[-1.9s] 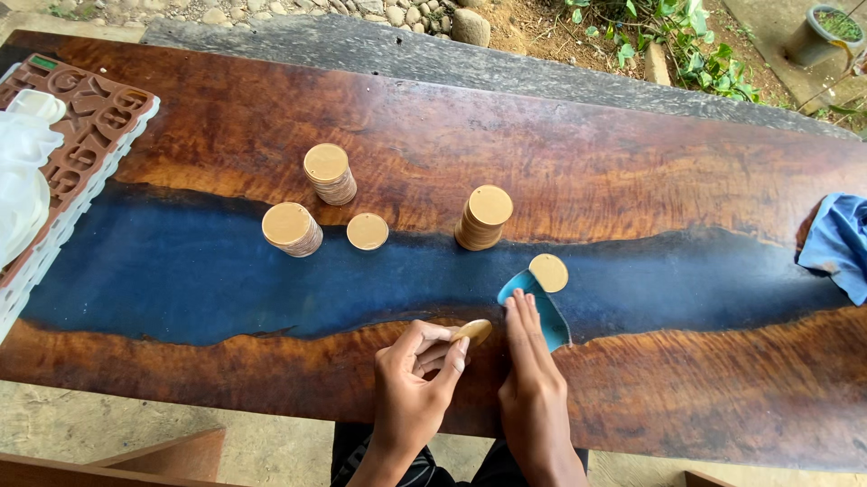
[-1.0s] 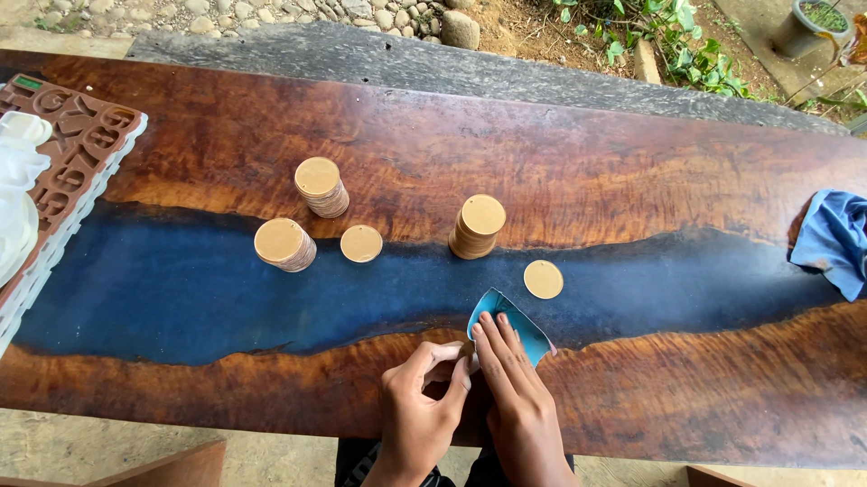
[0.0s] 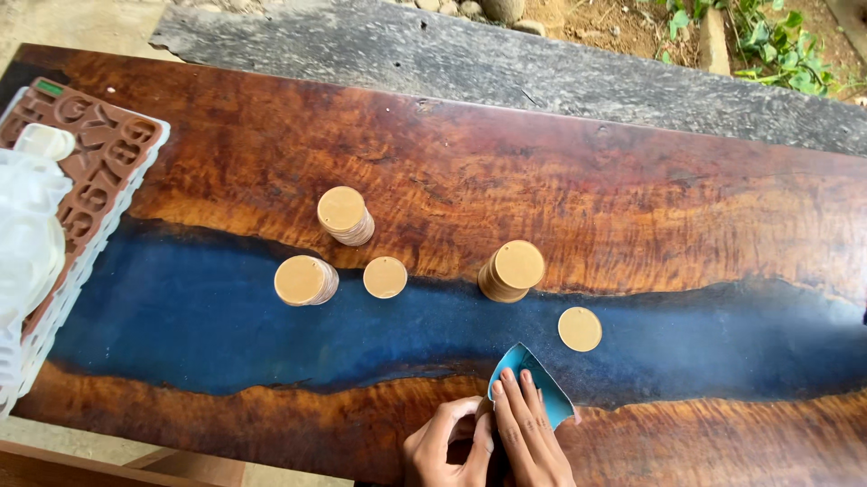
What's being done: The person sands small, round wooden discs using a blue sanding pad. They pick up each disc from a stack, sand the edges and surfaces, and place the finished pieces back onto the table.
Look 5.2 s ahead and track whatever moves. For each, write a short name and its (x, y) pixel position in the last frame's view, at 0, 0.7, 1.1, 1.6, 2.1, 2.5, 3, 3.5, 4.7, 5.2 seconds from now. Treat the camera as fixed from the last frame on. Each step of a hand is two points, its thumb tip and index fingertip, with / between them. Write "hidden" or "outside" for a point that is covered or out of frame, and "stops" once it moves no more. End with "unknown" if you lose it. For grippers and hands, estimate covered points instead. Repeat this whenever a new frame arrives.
blue sanding pad: (531, 384) (514, 377) (511, 378) (537, 365) (543, 372) (529, 379) (505, 377) (487, 389) (486, 392) (499, 372)
left hand: (491, 412)/(488, 402) (477, 396)/(476, 389) (479, 395)/(479, 386) (482, 405)/(471, 402) (488, 405)/(489, 389) (497, 414)/(501, 409) (480, 406)/(477, 411) (465, 397)/(458, 432) (460, 401)/(469, 396) (475, 407)/(460, 427)
right hand: (493, 440)/(494, 388) (482, 437)/(477, 385) (484, 435)/(475, 390) (533, 414)/(507, 366) (554, 432)/(522, 386) (516, 427)/(498, 392) (516, 438)/(481, 383) (463, 456)/(452, 398) (461, 460)/(452, 401) (474, 430)/(471, 380)

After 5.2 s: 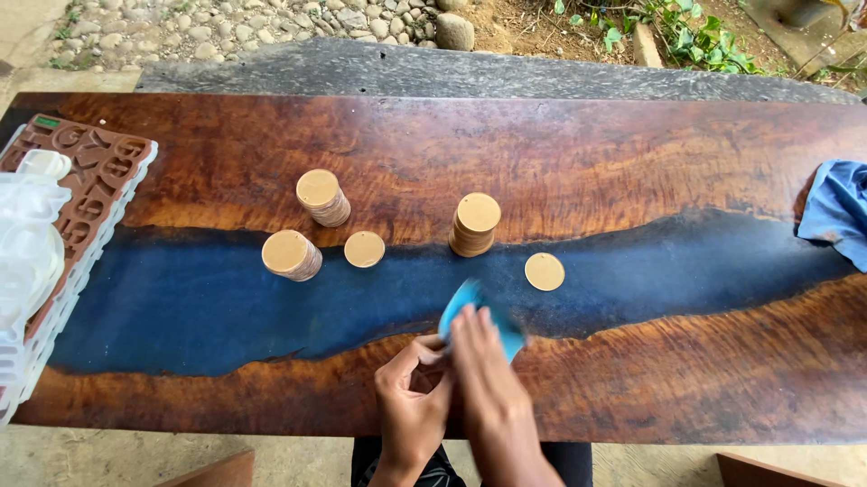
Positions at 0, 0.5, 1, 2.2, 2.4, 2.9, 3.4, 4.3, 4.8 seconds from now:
blue sanding pad: (481, 319) (522, 307) (523, 300) (473, 332) (504, 301) (471, 331) (496, 304) (492, 298) (473, 325)
left hand: (462, 357)/(450, 376) (463, 353)/(442, 314) (463, 351)/(455, 351) (454, 354)/(440, 379) (464, 354)/(453, 364) (443, 352)/(454, 362) (461, 350)/(459, 337) (462, 350)/(453, 358) (454, 354)/(442, 372)
right hand: (462, 375)/(455, 328) (522, 365)/(499, 307) (531, 364)/(498, 300) (463, 383)/(451, 335) (513, 364)/(479, 306) (460, 384)/(439, 341) (490, 355)/(468, 311) (492, 351)/(466, 304) (456, 382)/(442, 337)

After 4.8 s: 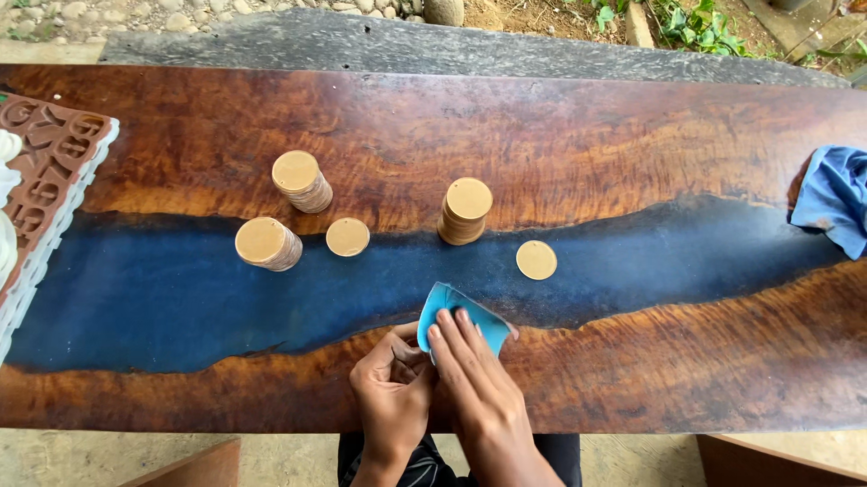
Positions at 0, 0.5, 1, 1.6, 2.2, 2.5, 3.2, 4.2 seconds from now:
blue sanding pad: (463, 319) (497, 284) (469, 304) (472, 299) (448, 328) (464, 300) (458, 338) (586, 286)
round wooden disc: (439, 335) (436, 336) (435, 336) (433, 337) (429, 329) (427, 326) (435, 313) (435, 334)
left hand: (444, 348)/(431, 367) (441, 341)/(413, 311) (436, 343)/(437, 329) (416, 325)/(427, 330) (388, 311)/(448, 297) (387, 313)/(440, 291) (376, 312)/(437, 292) (428, 322)/(452, 325)
right hand: (446, 380)/(431, 332) (504, 348)/(471, 290) (449, 367)/(441, 318) (465, 352)/(437, 308) (430, 377)/(414, 336) (461, 352)/(430, 306) (445, 387)/(423, 346) (590, 348)/(556, 291)

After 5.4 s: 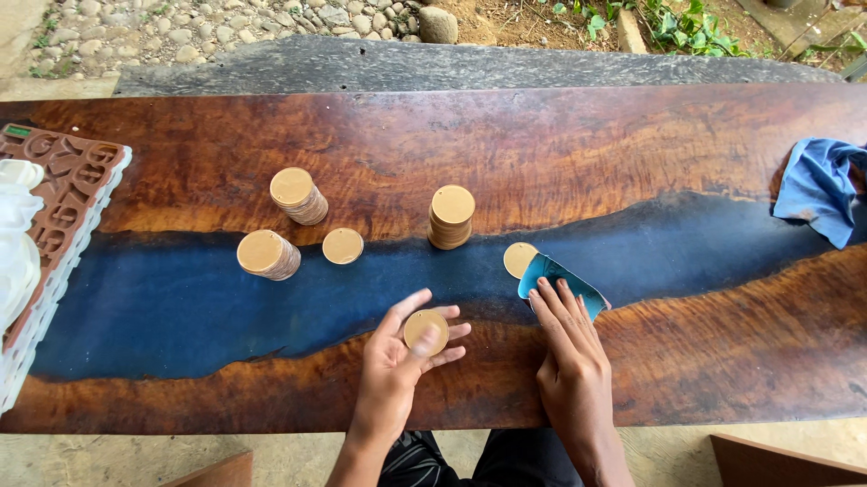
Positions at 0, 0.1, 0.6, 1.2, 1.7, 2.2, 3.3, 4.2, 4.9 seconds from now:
blue sanding pad: (562, 285) (563, 283) (558, 273) (556, 281) (563, 281) (563, 281) (627, 278) (495, 327) (485, 306)
round wooden disc: (425, 331) (421, 328) (390, 313) (358, 244) stops
round wooden disc: (522, 260) (522, 260) (522, 260) (522, 260) (522, 260) (522, 260) (533, 259) hidden (450, 338)
left hand: (434, 330)/(432, 293) (451, 345)/(437, 295) (423, 329)/(409, 282) (390, 242)/(344, 212) (379, 248)/(335, 218) (374, 243)/(364, 225) (547, 275)/(522, 238) (467, 349)/(466, 336) (454, 346)/(448, 342)
right hand: (571, 352)/(533, 293) (572, 346)/(535, 291) (563, 333)/(529, 280) (569, 335)/(533, 289) (573, 338)/(539, 292) (573, 336)/(540, 292) (620, 325)/(612, 291) (502, 375)/(474, 344) (486, 363)/(462, 313)

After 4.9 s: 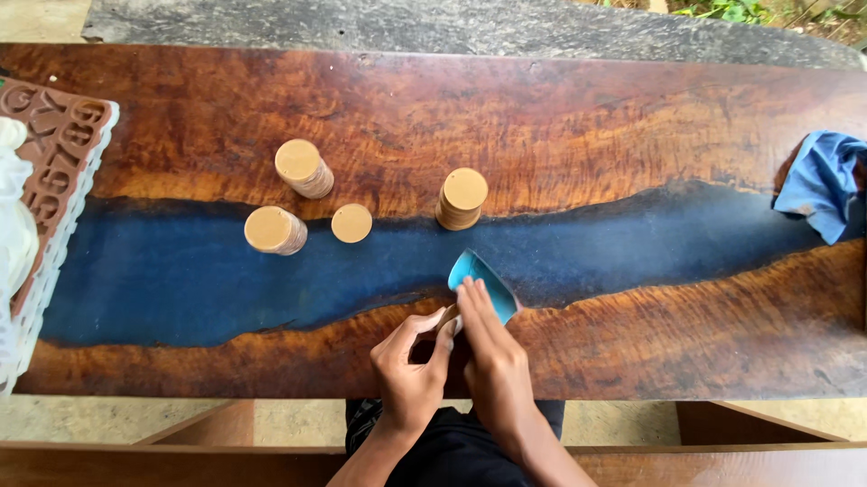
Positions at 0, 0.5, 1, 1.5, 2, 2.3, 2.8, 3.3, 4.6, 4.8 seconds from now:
blue sanding pad: (484, 284) (475, 293) (473, 301) (453, 296) (445, 289) (443, 294) (468, 294) (475, 272) (504, 266) (455, 307)
round wooden disc: (448, 315) hidden hidden hidden hidden hidden hidden (438, 307) stops
left hand: (452, 322)/(446, 318) (448, 325)/(440, 313) (446, 321)/(442, 312) (436, 315)/(426, 336) (432, 322)/(419, 343) (431, 318)/(419, 338) (440, 313)/(438, 303) (443, 315)/(436, 316) (433, 313)/(429, 298) (437, 318)/(437, 312)
right hand: (481, 337)/(461, 291) (450, 345)/(452, 304) (487, 345)/(452, 315) (442, 346)/(427, 310) (434, 340)/(421, 304) (435, 346)/(418, 309) (483, 343)/(452, 313) (484, 321)/(454, 285) (519, 326)/(486, 280) (455, 358)/(435, 319)

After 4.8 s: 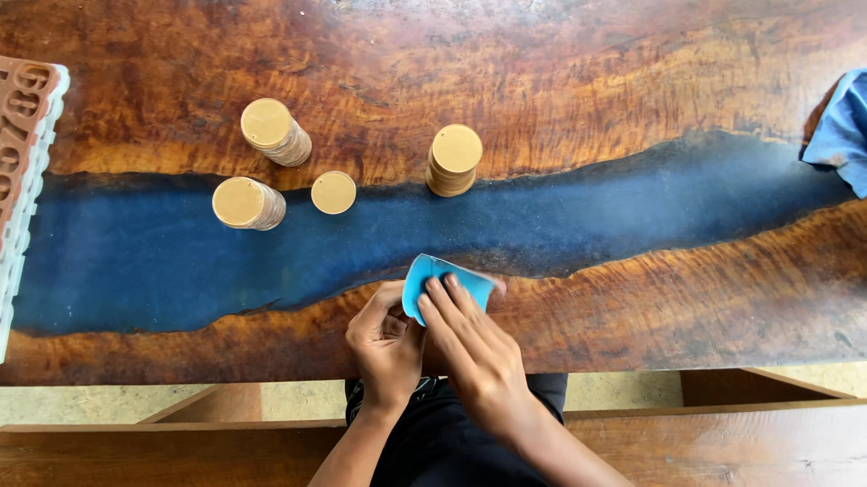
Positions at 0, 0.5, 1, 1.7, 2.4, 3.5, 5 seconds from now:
blue sanding pad: (447, 288) (468, 274) (445, 277) (440, 277) (449, 280) (448, 261) (436, 263)
left hand: (428, 300)/(428, 293) (437, 302)/(426, 294) (424, 299)/(425, 290) (422, 296)/(415, 315) (426, 297)/(415, 324) (426, 292)/(419, 281) (421, 302)/(396, 334)
right hand: (447, 344)/(425, 302) (481, 320)/(475, 299) (437, 321)/(419, 277) (433, 323)/(414, 280) (439, 325)/(415, 286) (431, 301)/(408, 273) (418, 317)/(410, 276)

